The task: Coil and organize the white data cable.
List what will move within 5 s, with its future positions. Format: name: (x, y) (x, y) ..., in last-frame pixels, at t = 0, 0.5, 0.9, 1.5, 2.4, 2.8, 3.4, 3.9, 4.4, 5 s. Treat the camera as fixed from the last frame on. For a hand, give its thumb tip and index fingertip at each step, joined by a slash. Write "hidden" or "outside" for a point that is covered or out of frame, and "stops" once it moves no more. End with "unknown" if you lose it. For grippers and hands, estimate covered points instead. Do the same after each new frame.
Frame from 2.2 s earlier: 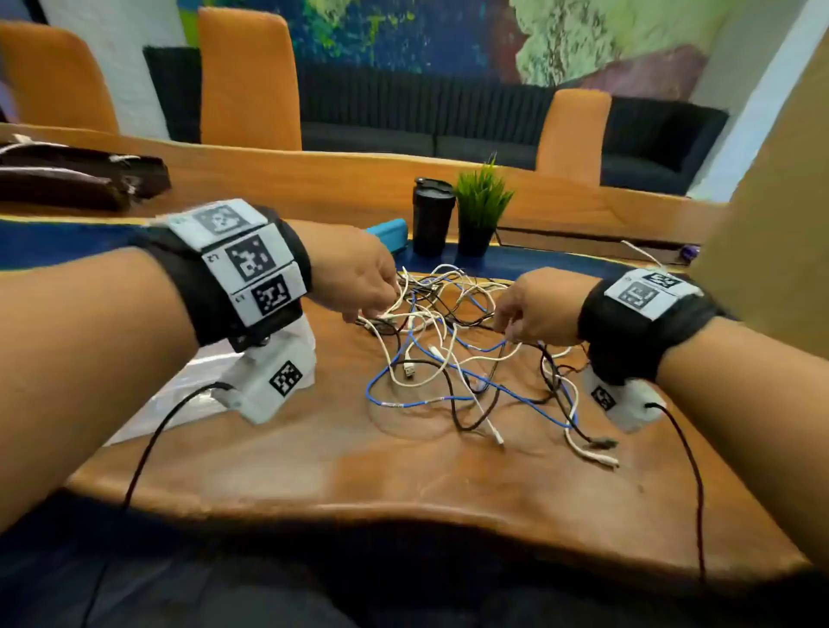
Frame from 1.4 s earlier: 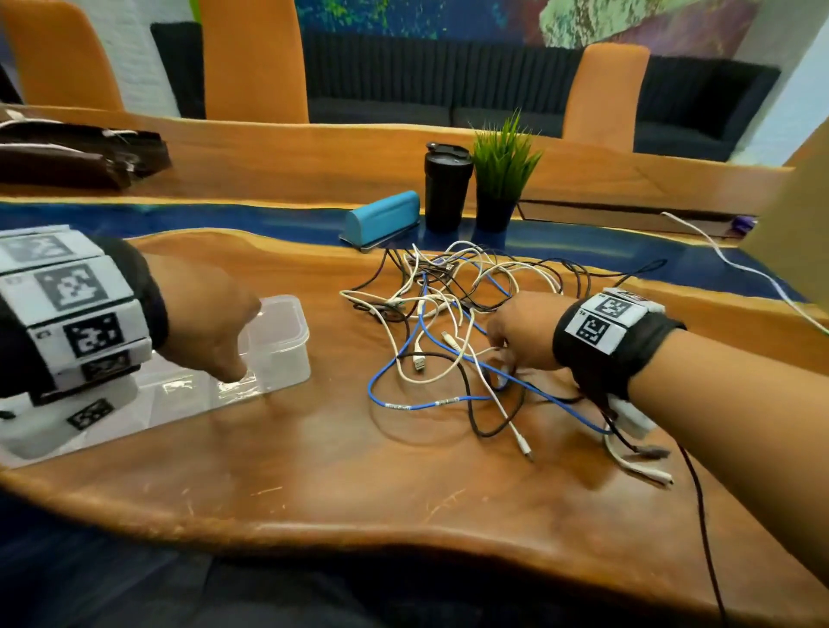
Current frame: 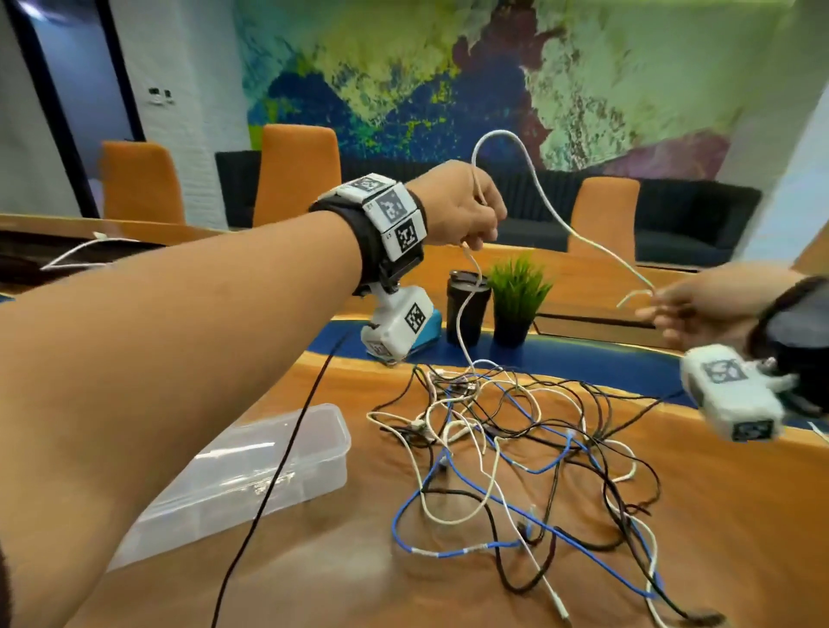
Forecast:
white data cable: (518, 145) (605, 179) (676, 107) (604, 178) (539, 288) (549, 234) (548, 276) (520, 273) stops
left hand: (493, 222)/(499, 220) (546, 185)/(555, 175) (472, 148)/(484, 147) (527, 214)/(533, 232) (522, 228)/(534, 243) (503, 242)/(520, 252) (534, 282)/(556, 298) (518, 253)/(538, 268) (518, 276)/(544, 290) (508, 284)/(532, 301)
right hand: (660, 331)/(654, 339) (566, 173)/(578, 170) (767, 82)/(729, 114) (636, 172)/(635, 197) (522, 252)/(522, 252) (569, 241)/(561, 260) (570, 240)/(573, 248) (534, 312)/(546, 326) (558, 239)/(555, 247) (542, 260)/(545, 264)

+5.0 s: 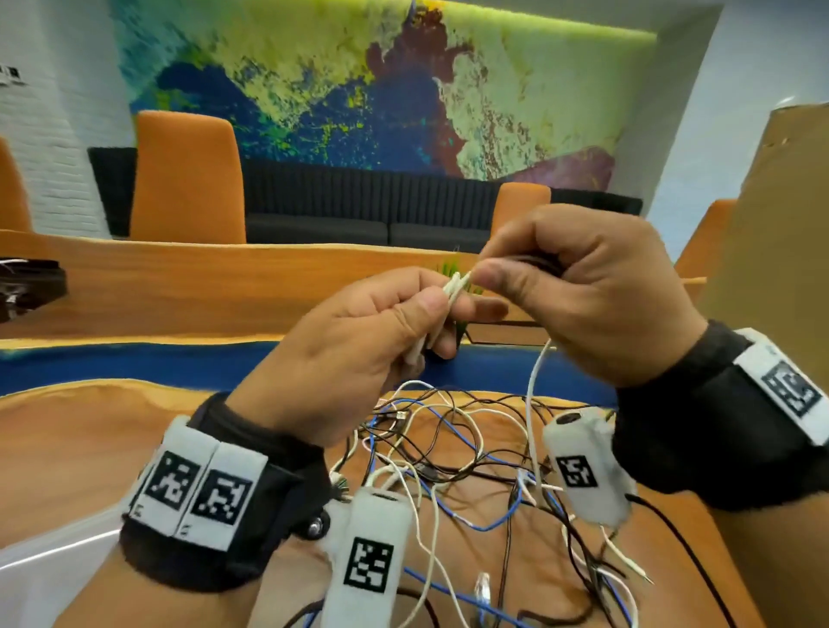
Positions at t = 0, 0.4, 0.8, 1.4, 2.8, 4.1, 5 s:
white data cable: (456, 287) (465, 304) (489, 337) (442, 306) (480, 366) (452, 344) (472, 357)
left hand: (434, 299)/(468, 322) (467, 304)/(498, 318) (473, 351)/(484, 371) (440, 319)/(453, 338) (475, 368)/(479, 350) (426, 331)/(442, 318) (445, 343)/(467, 323)
right hand: (478, 264)/(482, 269) (478, 375)/(464, 372) (536, 311)/(523, 316) (464, 386)/(453, 395) (498, 335)/(484, 339) (527, 317)/(515, 319) (461, 380)/(458, 392)

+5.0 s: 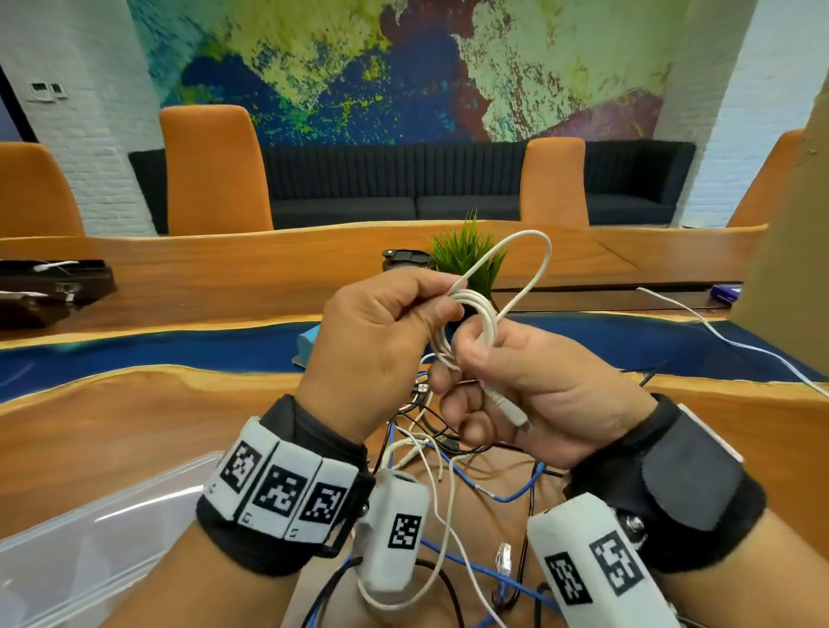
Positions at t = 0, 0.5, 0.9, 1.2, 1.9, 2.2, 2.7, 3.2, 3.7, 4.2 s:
white data cable: (473, 317) (376, 289) (421, 277) (452, 288) (487, 310) (420, 275) (495, 318) (454, 321) (487, 313) (489, 382)
left hand: (447, 304)/(468, 281) (349, 279)/(368, 283) (398, 273)/(413, 266) (425, 279)/(443, 275) (457, 289)/(480, 282) (408, 262)/(431, 253) (471, 301)/(489, 312) (445, 295)/(456, 308) (480, 317)/(491, 320) (490, 361)/(477, 371)
right hand: (458, 342)/(459, 355) (553, 310)/(533, 317) (519, 328)/(512, 333) (533, 291)/(534, 287) (486, 351)/(458, 329) (449, 384)/(447, 367) (517, 299)/(520, 300) (480, 327)/(462, 306) (506, 329)/(513, 340) (507, 320)/(495, 339)

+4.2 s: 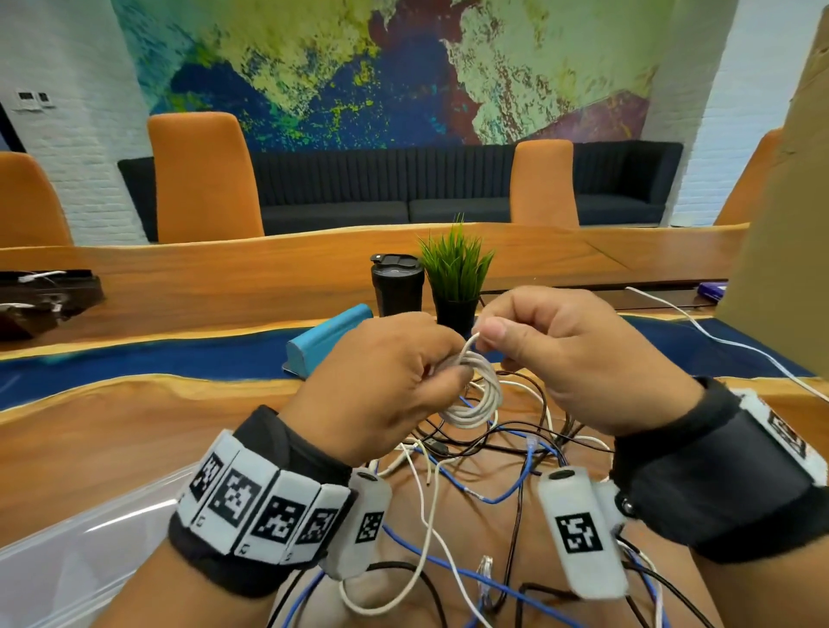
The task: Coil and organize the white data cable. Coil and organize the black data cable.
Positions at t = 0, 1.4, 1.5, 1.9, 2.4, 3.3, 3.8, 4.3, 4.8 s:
white data cable: (471, 386) (471, 328) (479, 321) (471, 326) (463, 324) (452, 316) (481, 342) (562, 301) (662, 434)
left hand: (472, 365)/(460, 375) (451, 327)/(469, 273) (453, 343)/(468, 275) (458, 318)/(471, 303) (441, 315)/(438, 293) (441, 302)/(445, 290) (468, 328)/(469, 299) (448, 315)/(452, 299) (419, 310)/(428, 312)
right hand: (487, 323)/(476, 343) (479, 309)/(465, 307) (486, 301)/(474, 300) (481, 308)/(473, 300) (503, 283)/(455, 307) (467, 312)/(454, 318) (482, 346)/(485, 362) (580, 293)/(571, 298) (685, 434)/(692, 441)

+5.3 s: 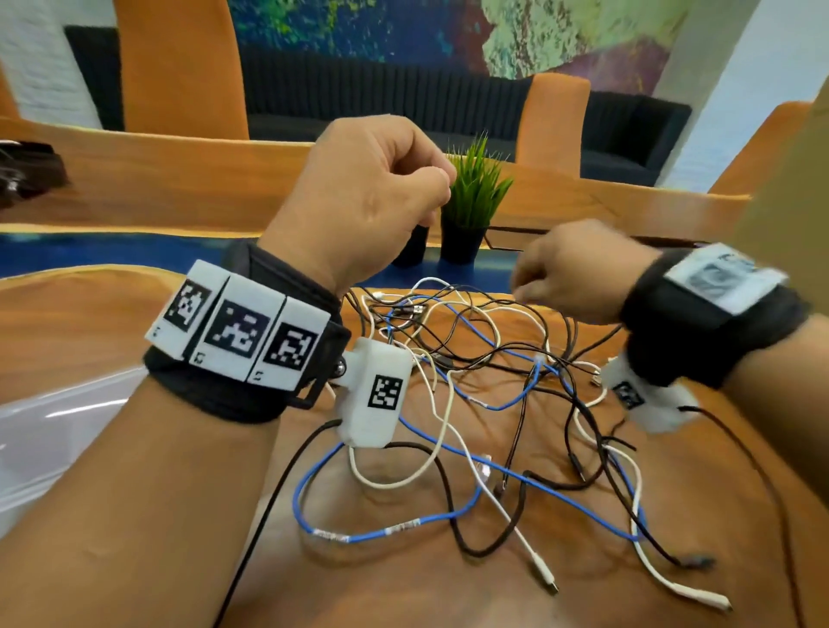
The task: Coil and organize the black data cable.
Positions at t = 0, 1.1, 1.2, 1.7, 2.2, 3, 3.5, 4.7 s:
black data cable: hidden (516, 146) (509, 151) (522, 208) (500, 189) (485, 187) (516, 214) (524, 236)
left hand: (437, 174)/(447, 183) (461, 157)/(497, 175) (451, 149)/(490, 166) (502, 221)/(523, 229) (482, 207)/(501, 227) (479, 166)/(507, 190) (499, 223)/(511, 261) (503, 241)/(511, 274)
right hand: (512, 285)/(514, 291) (548, 171)/(526, 177) (540, 185)/(520, 185) (534, 214)/(537, 225) (524, 221)/(521, 244) (531, 206)/(512, 217) (551, 185)/(536, 204) (559, 181)/(552, 203)

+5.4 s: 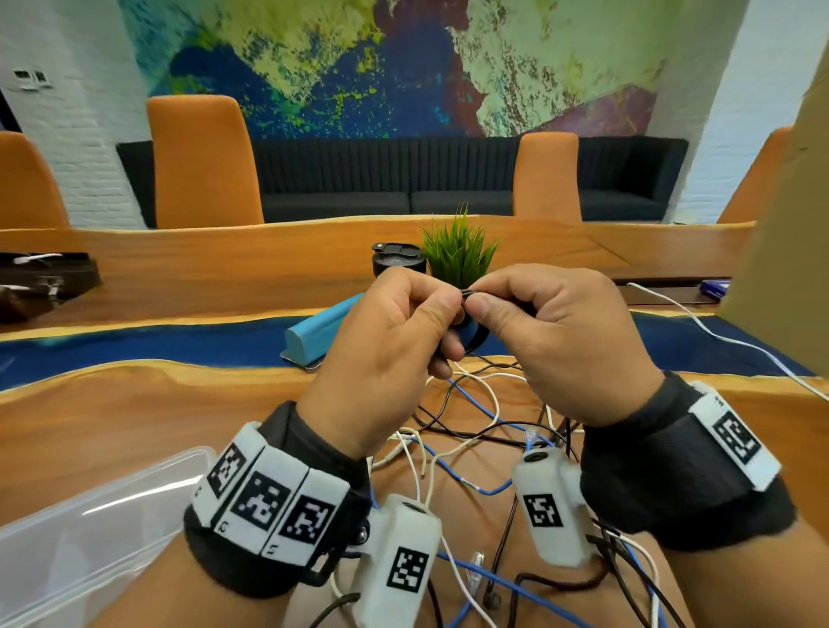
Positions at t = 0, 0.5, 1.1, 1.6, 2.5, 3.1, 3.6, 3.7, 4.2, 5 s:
black data cable: (471, 321) (380, 297) (406, 288) (452, 311) (407, 264) (447, 291) (458, 287) (440, 269) (488, 328) (446, 328)
left hand: (448, 291)/(457, 308) (368, 284)/(377, 277) (383, 287)/(390, 280) (430, 304)/(437, 294) (377, 255)/(379, 248) (421, 283)/(423, 270) (427, 277)/(433, 262) (407, 263)/(413, 246) (470, 305)/(472, 310) (441, 302)/(432, 287)
right hand: (474, 294)/(459, 298) (500, 296)/(482, 293) (485, 313)/(477, 313) (464, 301)/(447, 328) (482, 319)/(471, 324) (495, 279)/(487, 276) (454, 328)/(444, 316) (436, 344)/(440, 306) (523, 265)/(516, 261) (455, 315)/(445, 300)

